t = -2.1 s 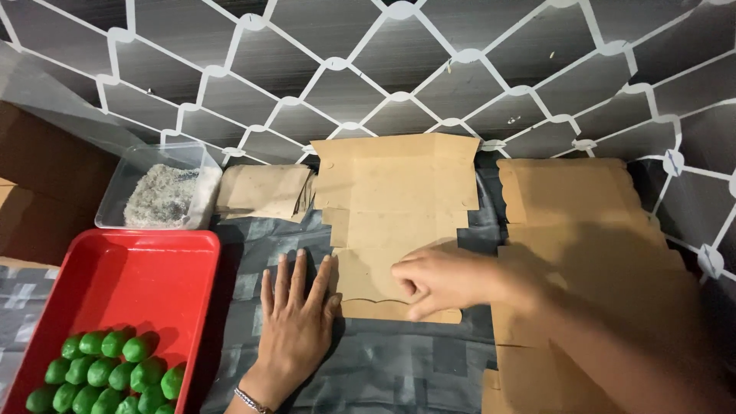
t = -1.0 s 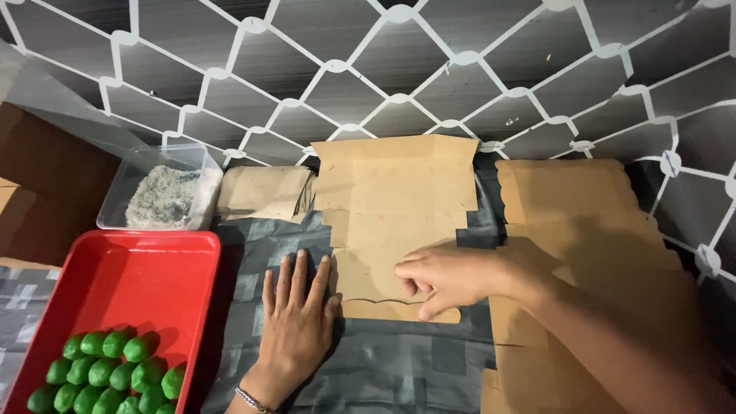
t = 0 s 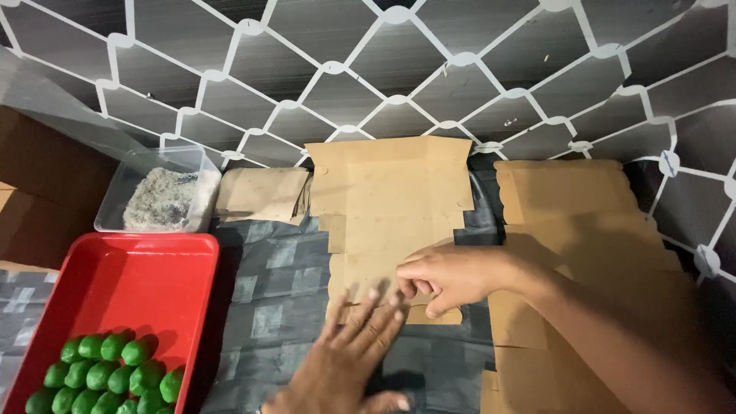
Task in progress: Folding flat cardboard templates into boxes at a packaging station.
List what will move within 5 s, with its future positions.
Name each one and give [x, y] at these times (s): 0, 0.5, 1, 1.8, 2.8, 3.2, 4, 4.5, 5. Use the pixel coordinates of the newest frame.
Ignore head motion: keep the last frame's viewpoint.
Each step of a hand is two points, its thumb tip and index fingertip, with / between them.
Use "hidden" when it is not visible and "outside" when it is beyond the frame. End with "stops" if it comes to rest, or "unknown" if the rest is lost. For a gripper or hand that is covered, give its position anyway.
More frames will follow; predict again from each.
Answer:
left hand: [416, 411]/[411, 310] [417, 404]/[408, 305] [413, 404]/[404, 311] [392, 358]/[361, 275] [401, 392]/[410, 312] [380, 341]/[367, 302] [345, 306]/[316, 302] stops
right hand: [433, 310]/[417, 298] [433, 311]/[415, 296] [433, 310]/[416, 296] [433, 313]/[418, 297] [432, 311]/[415, 296] [431, 311]/[416, 296] [392, 319]/[410, 287] [410, 325]/[411, 288] [421, 322]/[416, 294]

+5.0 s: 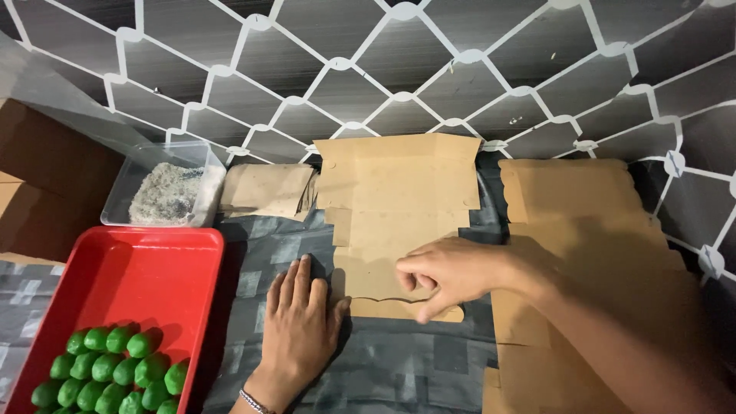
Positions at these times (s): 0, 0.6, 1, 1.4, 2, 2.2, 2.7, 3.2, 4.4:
left hand: [345, 301]/[322, 296] [345, 301]/[323, 296] [341, 301]/[322, 294] [337, 296]/[326, 286] [404, 370]/[387, 277] [406, 374]/[395, 293] [395, 365]/[376, 283] [389, 356]/[366, 276] [362, 316]/[350, 271]
right hand: [426, 318]/[421, 290] [415, 323]/[420, 291] [417, 319]/[420, 291] [421, 316]/[418, 291] [428, 316]/[417, 291] [427, 314]/[416, 291] [427, 316]/[417, 291] [429, 315]/[419, 291] [410, 315]/[417, 283]

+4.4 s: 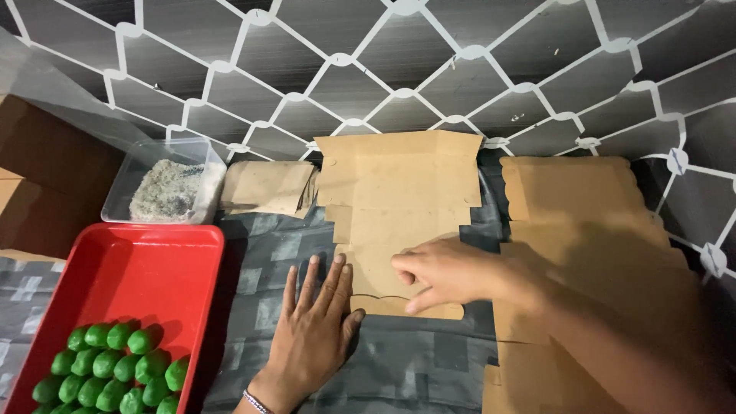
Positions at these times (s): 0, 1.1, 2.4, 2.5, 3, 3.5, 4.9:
left hand: [362, 313]/[350, 268] [362, 314]/[350, 267] [425, 403]/[415, 304] [420, 401]/[414, 314] [416, 387]/[408, 303] [392, 347]/[356, 276] [391, 349]/[355, 275]
right hand: [410, 312]/[417, 280] [456, 318]/[413, 297] [449, 310]/[412, 292] [447, 307]/[411, 296] [446, 310]/[409, 294] [421, 319]/[410, 285] [450, 318]/[410, 295]

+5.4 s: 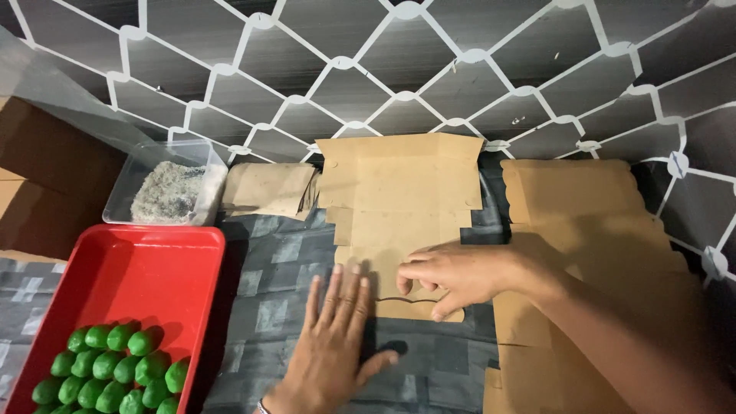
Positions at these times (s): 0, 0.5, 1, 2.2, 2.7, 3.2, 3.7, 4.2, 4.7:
left hand: [402, 357]/[372, 278] [394, 357]/[361, 277] [397, 363]/[372, 281] [388, 359]/[363, 281] [388, 358]/[364, 281] [413, 409]/[416, 323] [408, 385]/[398, 301] [389, 356]/[369, 279] [351, 311]/[355, 273]
right hand: [438, 316]/[410, 294] [454, 316]/[410, 296] [453, 316]/[410, 296] [415, 325]/[412, 286] [419, 325]/[413, 287] [444, 325]/[413, 294] [444, 323]/[414, 295] [434, 317]/[412, 293] [407, 316]/[410, 281]

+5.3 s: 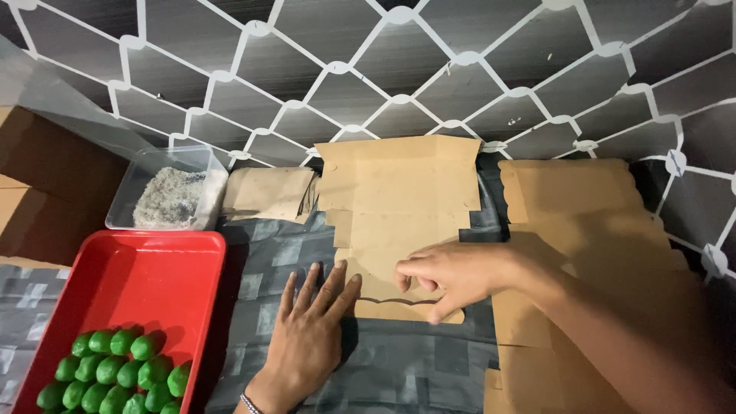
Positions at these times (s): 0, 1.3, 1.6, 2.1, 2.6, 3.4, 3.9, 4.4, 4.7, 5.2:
flat brown cardboard box template: [398, 225] [393, 236] [451, 245] [474, 254] [466, 246] stops
left hand: [328, 318]/[358, 279] [322, 323]/[328, 308] [336, 327]/[336, 299] [324, 305]/[339, 270] [349, 331]/[363, 289] [341, 329]/[355, 289] [330, 316]/[347, 289] [339, 304]/[341, 298] [339, 299]/[339, 296] [338, 296]/[335, 272]
right hand: [435, 319]/[409, 292] [429, 279]/[413, 292] [405, 318]/[415, 327] [411, 321]/[393, 314] [395, 316]/[399, 314] [370, 319]/[366, 307] [379, 323]/[356, 316] [377, 325]/[349, 313] [376, 319]/[347, 303] [374, 318]/[348, 300]

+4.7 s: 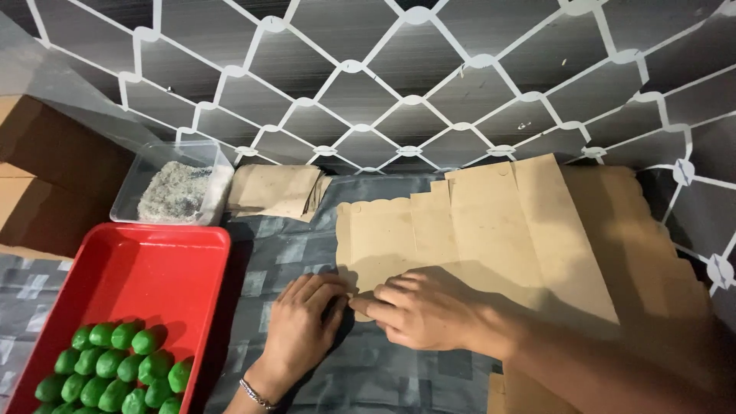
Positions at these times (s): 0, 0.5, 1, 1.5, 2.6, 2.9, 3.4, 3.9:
left hand: [344, 298]/[344, 296] [343, 295]/[340, 271] [349, 297]/[343, 290] [345, 297]/[346, 289] [345, 296]/[347, 285] stops
right hand: [380, 319]/[352, 303] [379, 319]/[353, 300] [377, 317]/[368, 308] [379, 316]/[356, 301] [377, 314]/[363, 306] [377, 317]/[361, 304] [377, 319]/[361, 307] [379, 318]/[360, 311]

